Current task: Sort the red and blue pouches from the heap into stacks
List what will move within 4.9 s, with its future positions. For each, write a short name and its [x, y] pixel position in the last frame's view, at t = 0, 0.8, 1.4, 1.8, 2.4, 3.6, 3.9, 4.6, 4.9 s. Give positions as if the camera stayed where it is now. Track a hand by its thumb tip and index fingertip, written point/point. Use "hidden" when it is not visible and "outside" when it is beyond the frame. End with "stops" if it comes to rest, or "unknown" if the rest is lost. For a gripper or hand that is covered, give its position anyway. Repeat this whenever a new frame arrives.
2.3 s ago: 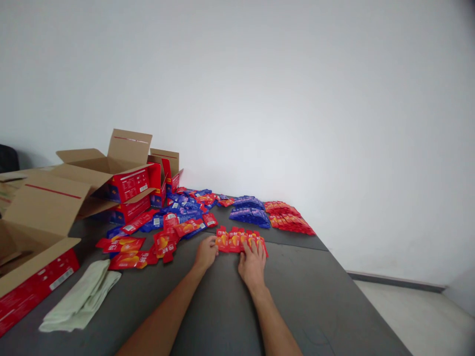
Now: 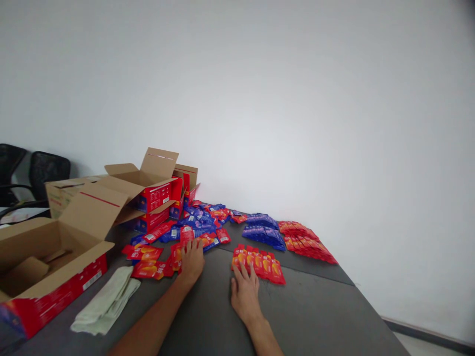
red pouch: [183, 250] [238, 265] [239, 261] [230, 254] stops
red pouch: hidden hidden hidden hidden hidden [191, 266] [193, 269] [226, 277] [223, 293]
left hand: [199, 252]/[203, 242] [237, 276]/[247, 268] [236, 268]/[234, 272] [226, 259]/[226, 254] [232, 263]/[229, 260] [211, 269]/[214, 263] [213, 274]/[215, 272] [223, 264]/[226, 267] [228, 260]/[228, 262]
right hand: [237, 280]/[234, 264] [247, 267]/[240, 271] [244, 269]/[244, 266] [252, 277]/[249, 267] [252, 282]/[251, 267] [242, 283]/[239, 268] [242, 282]/[238, 270] [226, 282]/[226, 270] [229, 278]/[224, 278]

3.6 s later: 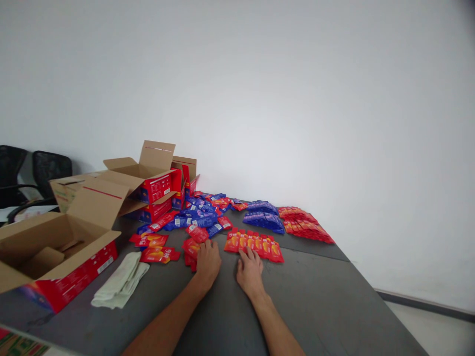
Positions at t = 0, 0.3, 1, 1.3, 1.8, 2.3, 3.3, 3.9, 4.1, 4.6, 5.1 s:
red pouch: [194, 249] [196, 252] [227, 258] [224, 272] [225, 271] [225, 265] [270, 246] stops
left hand: [213, 252]/[216, 247] [215, 256]/[217, 255] [224, 246]/[227, 249] [228, 243]/[228, 244] [226, 241]/[221, 249] [222, 236]/[218, 247] unknown
right hand: [243, 262]/[240, 250] [242, 262]/[238, 252] [227, 262]/[227, 252] [229, 258]/[225, 259] [225, 265]/[225, 273] [224, 269]/[226, 275] [276, 259]/[276, 248] [276, 265]/[272, 248] [276, 265]/[272, 248] [262, 259]/[262, 245] [241, 266]/[236, 252]

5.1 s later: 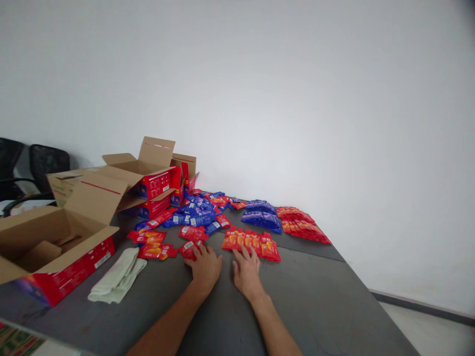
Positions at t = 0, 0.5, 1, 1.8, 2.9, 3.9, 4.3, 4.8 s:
red pouch: [190, 250] [227, 262] [232, 256] [237, 264] [226, 261] [261, 245] stops
left hand: [217, 255]/[209, 249] [225, 265]/[229, 262] [229, 256]/[231, 258] [237, 267]/[239, 267] [226, 241]/[224, 246] unknown
right hand: [238, 264]/[234, 250] [233, 270]/[228, 268] [242, 252]/[240, 252] [249, 247]/[252, 256] [233, 270]/[233, 269] [272, 258]/[268, 247] [271, 258]/[270, 248] [267, 255]/[270, 243]

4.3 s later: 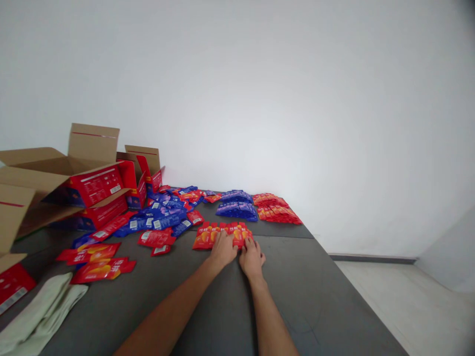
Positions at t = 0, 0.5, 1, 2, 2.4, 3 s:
red pouch: [162, 249] [162, 249] [157, 250] [167, 257] [172, 260] [189, 265]
left hand: [235, 245]/[235, 237] [228, 248]/[230, 236] [178, 250]/[181, 237] [160, 253]/[166, 248] [161, 245]/[167, 245] [181, 234]/[184, 236]
right hand: [246, 248]/[245, 239] [241, 247]/[244, 234] [197, 250]/[194, 239] [176, 254]/[168, 250] [172, 260]/[173, 241] [190, 266]/[192, 271]

